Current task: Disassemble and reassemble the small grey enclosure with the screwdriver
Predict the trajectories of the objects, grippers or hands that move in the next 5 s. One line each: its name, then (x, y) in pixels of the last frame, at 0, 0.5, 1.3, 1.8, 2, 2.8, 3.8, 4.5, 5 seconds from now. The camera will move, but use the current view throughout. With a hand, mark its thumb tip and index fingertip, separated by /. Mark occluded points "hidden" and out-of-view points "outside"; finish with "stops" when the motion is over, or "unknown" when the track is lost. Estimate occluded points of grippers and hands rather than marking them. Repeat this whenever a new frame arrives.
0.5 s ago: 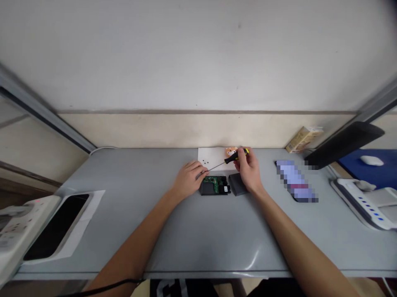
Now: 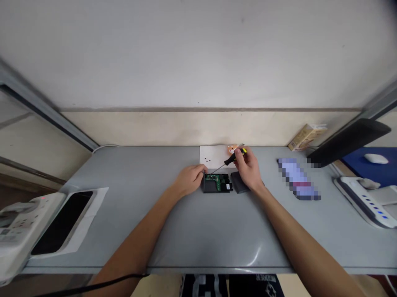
black and yellow screwdriver: (230, 160) (226, 161) (221, 161) stops
left hand: (200, 172)/(207, 174) (203, 174)/(210, 177) (203, 174)/(209, 177) (204, 173)/(210, 177) (204, 174)/(210, 176) (206, 178)/(208, 177) stops
right hand: (237, 151)/(233, 152) (228, 154)/(228, 154) (221, 146)/(223, 150) (230, 142)/(216, 142) (221, 147)/(220, 151) (231, 143)/(218, 149) (233, 142)/(218, 144) (227, 144)/(218, 149) (231, 142)/(217, 146)

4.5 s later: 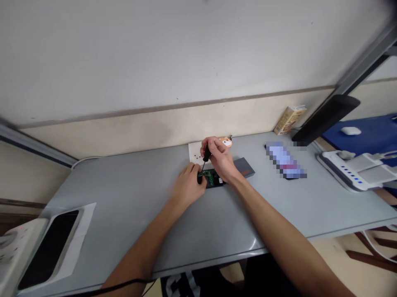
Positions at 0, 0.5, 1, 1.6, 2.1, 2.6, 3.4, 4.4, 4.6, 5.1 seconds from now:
black and yellow screwdriver: (207, 156) (208, 155) (209, 154) (208, 154) (209, 154) (209, 155) (245, 166) (226, 152) (222, 153) (227, 151)
grey enclosure cover: (243, 168) (243, 168) (243, 168) (243, 168) (243, 168) (243, 168) (238, 170) (218, 176) (217, 173) (213, 166)
left hand: (202, 176)/(202, 174) (201, 176)/(202, 173) (201, 176)/(201, 174) (201, 177)/(201, 173) (201, 177)/(202, 173) (201, 176)/(201, 173) (202, 191)/(202, 167) (213, 187)/(211, 173) (210, 181)/(208, 174) (201, 167)/(198, 181)
right hand: (211, 140)/(204, 146) (215, 137)/(202, 143) (217, 135)/(203, 143) (215, 136)/(208, 144) (216, 136)/(209, 142) (213, 140)/(210, 145) (242, 178)/(233, 163) (235, 140)/(225, 150) (228, 144)/(221, 152) (239, 139)/(228, 148)

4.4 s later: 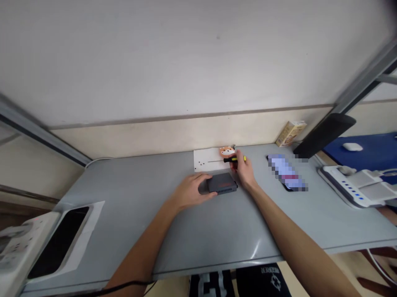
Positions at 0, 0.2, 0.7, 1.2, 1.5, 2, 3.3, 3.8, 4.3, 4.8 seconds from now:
black and yellow screwdriver: (230, 160) (226, 161) (230, 160) (231, 165) (230, 166) (231, 166) (230, 166) (230, 166) (228, 160) (220, 164)
enclosure base with green circuit board: (219, 188) (219, 185) (217, 178) (216, 179) (216, 178) (217, 178) (217, 178) (217, 178) (217, 178) (211, 179)
grey enclosure cover: (221, 182) (220, 179) (217, 173) (216, 173) (216, 173) (217, 173) (217, 173) (217, 173) (217, 172) (211, 174)
left hand: (215, 193)/(214, 179) (213, 187)/(211, 180) (206, 173)/(202, 187) (203, 179)/(206, 173) (205, 180)/(207, 176) (205, 180)/(206, 178) (206, 180)/(207, 177) (206, 179)/(207, 178) (206, 180)/(209, 179) (199, 178)/(201, 179)
right hand: (238, 149)/(229, 158) (231, 153)/(224, 160) (242, 148)/(231, 157) (240, 149)/(232, 161) (239, 150)/(232, 161) (240, 149)/(232, 160) (237, 151)/(231, 161) (237, 151)/(231, 161) (237, 150)/(229, 159) (226, 156)/(220, 162)

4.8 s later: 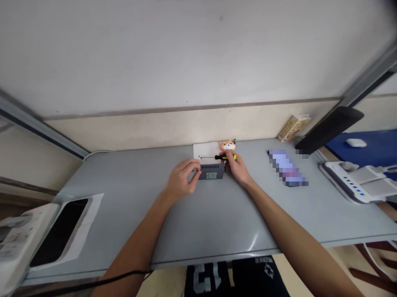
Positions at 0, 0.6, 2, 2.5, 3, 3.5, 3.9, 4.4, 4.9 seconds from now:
black and yellow screwdriver: (220, 158) (241, 157) (221, 155) (223, 154) (246, 151) (244, 153) (238, 156) (231, 160) (232, 159)
enclosure base with green circuit board: (210, 173) (213, 173) (216, 171) (216, 171) (219, 175) (222, 178) (218, 173) stops
grey enclosure cover: (210, 167) (214, 169) (216, 168) (216, 167) (220, 182) (223, 185) (218, 178) stops
left hand: (198, 172)/(200, 172) (214, 172)/(217, 171) (216, 174)/(223, 169) (212, 176)/(218, 169) (209, 170)/(209, 169) (217, 191)/(218, 174) (206, 170)/(208, 178) (199, 173)/(207, 171) (199, 175)/(209, 173)
right hand: (227, 149)/(220, 156) (248, 146)/(246, 152) (228, 148)/(221, 154) (233, 145)/(224, 151) (255, 141)/(250, 147) (252, 142)/(249, 149) (246, 143)/(242, 152) (238, 148)/(233, 156) (239, 147)/(235, 155)

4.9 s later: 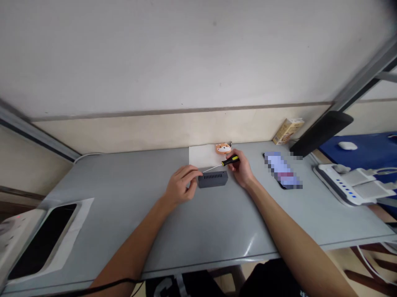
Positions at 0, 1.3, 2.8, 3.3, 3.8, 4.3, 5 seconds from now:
black and yellow screwdriver: (227, 162) (234, 160) (242, 155) (239, 158) (249, 183) (245, 189) (226, 190)
enclosure base with green circuit board: (213, 177) (203, 173) (209, 176) (209, 174) hidden hidden hidden
grey enclosure cover: (213, 181) (204, 178) (210, 178) stops
left hand: (194, 179)/(203, 177) (198, 179)/(205, 174) (209, 181)/(217, 170) (202, 179)/(202, 169) (201, 173)/(201, 170) (201, 173)/(202, 170) (197, 172)/(203, 171)
right hand: (234, 150)/(230, 158) (240, 151)/(238, 156) (248, 150)/(247, 153) (249, 150)/(242, 156) (267, 174)/(254, 181) (259, 179)/(247, 188) (234, 178)/(226, 187)

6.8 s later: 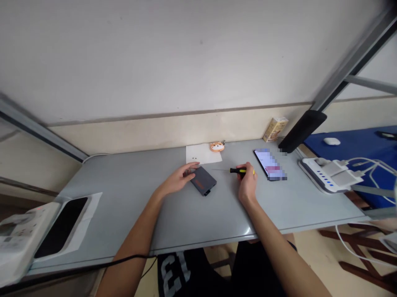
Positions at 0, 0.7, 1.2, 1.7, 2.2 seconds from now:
black and yellow screwdriver: (234, 171) (228, 178) (228, 181) (228, 180) (231, 177)
left hand: (195, 174)/(200, 164) (193, 167)/(199, 168) (203, 178)/(207, 176) (205, 179)/(210, 179) (210, 185)/(212, 181)
right hand: (248, 162)/(237, 168) (238, 166)/(230, 175) (235, 169)/(229, 179) (236, 167)/(229, 177) (241, 166)/(233, 174)

